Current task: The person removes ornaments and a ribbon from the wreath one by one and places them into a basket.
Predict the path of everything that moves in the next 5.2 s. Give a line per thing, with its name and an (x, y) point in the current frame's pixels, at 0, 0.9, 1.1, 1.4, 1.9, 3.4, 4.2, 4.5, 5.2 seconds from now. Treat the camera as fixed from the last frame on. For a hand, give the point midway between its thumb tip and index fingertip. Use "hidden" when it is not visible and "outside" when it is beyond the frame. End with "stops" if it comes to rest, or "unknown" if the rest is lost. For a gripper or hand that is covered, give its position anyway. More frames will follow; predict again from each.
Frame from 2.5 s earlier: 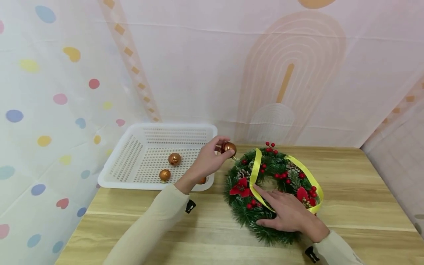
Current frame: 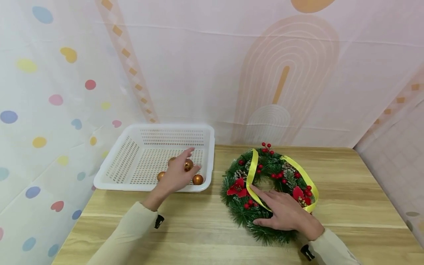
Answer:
yellow satin ribbon: (257, 200) (257, 200) (257, 200) (257, 200) (257, 200) (270, 212) (251, 206) (235, 209) (230, 215)
left hand: (189, 156) (205, 163) (205, 163) (205, 163) (205, 163) (262, 208) (242, 202) (229, 203) (221, 204)
right hand: (241, 202) (241, 202) (245, 198) (278, 173) (289, 173) (288, 175) (288, 173) stops

